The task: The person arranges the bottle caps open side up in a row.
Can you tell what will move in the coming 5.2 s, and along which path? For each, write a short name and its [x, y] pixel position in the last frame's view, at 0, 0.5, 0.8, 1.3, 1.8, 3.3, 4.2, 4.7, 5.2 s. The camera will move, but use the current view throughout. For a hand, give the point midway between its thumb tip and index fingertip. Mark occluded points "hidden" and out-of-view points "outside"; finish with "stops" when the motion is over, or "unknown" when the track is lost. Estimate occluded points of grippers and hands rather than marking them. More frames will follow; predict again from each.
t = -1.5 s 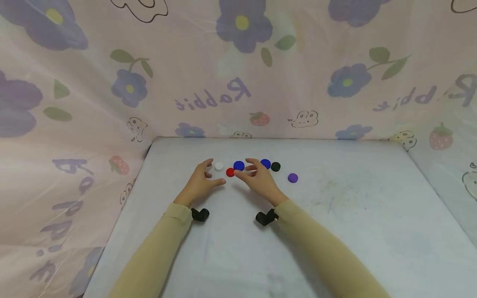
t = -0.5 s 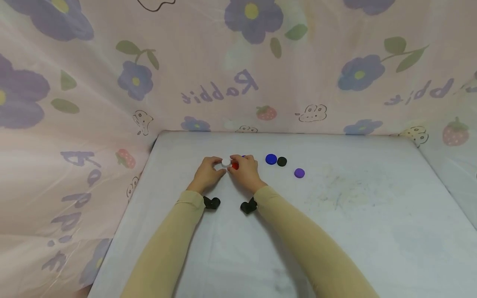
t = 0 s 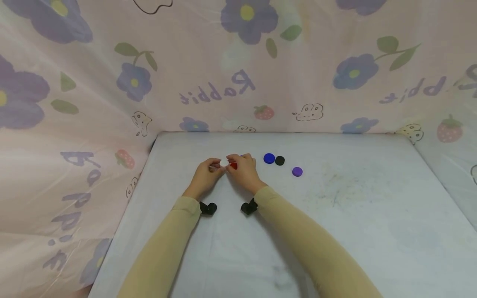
white bottle cap: [224, 163] [235, 178] [239, 181] [238, 180] [237, 182] [238, 192] [228, 189] stops
left hand: [224, 165] [234, 181] [239, 184] [238, 183] [237, 186] [240, 195] [228, 192] [224, 178] [231, 171]
right hand: [228, 162] [239, 180] [243, 183] [243, 183] [242, 181] [243, 195] [233, 191] [240, 177] [238, 173]

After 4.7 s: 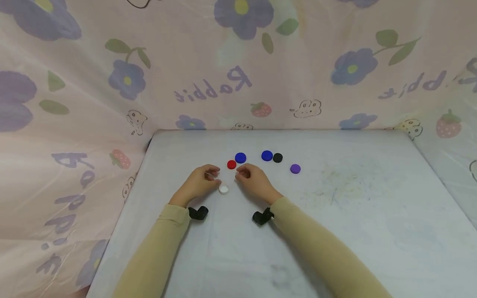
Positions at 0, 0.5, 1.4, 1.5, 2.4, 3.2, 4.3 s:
red bottle cap: [232, 165] [232, 165] [229, 170] [229, 170] [231, 172] [237, 176] [238, 176]
left hand: [222, 177] [228, 169] [228, 173] [228, 173] [231, 174] [238, 178] [237, 176]

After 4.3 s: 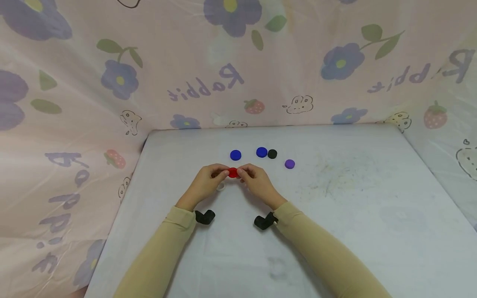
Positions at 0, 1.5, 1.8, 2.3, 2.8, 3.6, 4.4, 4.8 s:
red bottle cap: [233, 172] [232, 178] [232, 181] [230, 185] stops
left hand: [231, 172] [232, 182] [230, 186] [229, 187] [229, 188] [232, 159] [233, 163] [234, 164]
right hand: [239, 173] [235, 180] [235, 182] [234, 186] [235, 187] [242, 156] [239, 162] [238, 164]

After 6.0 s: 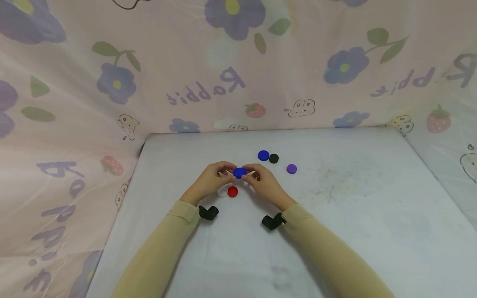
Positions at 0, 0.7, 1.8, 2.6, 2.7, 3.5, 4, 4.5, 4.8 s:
blue bottle cap: [240, 172] [240, 172] [243, 173] [244, 174] [244, 176] [244, 189] stops
left hand: [239, 174] [239, 173] [240, 173] [241, 174] [241, 175] [244, 192] [243, 193] [244, 194] [248, 186]
right hand: [245, 173] [247, 174] [251, 174] [249, 177] [249, 178] [250, 190] [250, 192] [250, 191] [256, 181]

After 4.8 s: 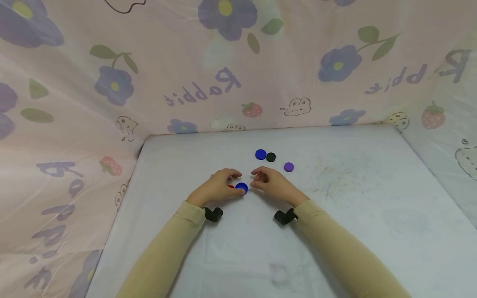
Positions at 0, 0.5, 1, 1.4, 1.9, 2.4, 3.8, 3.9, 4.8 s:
blue bottle cap: [261, 154] [261, 154] [261, 154] [261, 154] [258, 157] [257, 156] [257, 170] stops
left hand: [245, 184] [253, 162] [259, 158] [259, 159] [257, 159] [256, 158] [256, 173] stops
right hand: [253, 180] [270, 155] [270, 151] [267, 155] [263, 159] [262, 157] [262, 170] stops

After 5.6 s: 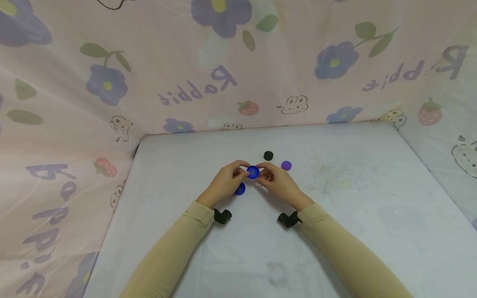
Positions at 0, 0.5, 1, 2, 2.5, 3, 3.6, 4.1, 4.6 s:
blue bottle cap: [253, 172] [253, 178] [254, 186] stops
left hand: [252, 170] [254, 180] [254, 187] [251, 188] [255, 175] [265, 162] stops
right hand: [258, 174] [258, 181] [258, 188] [256, 189] [265, 178] [273, 159] [274, 156] [271, 160] [269, 162]

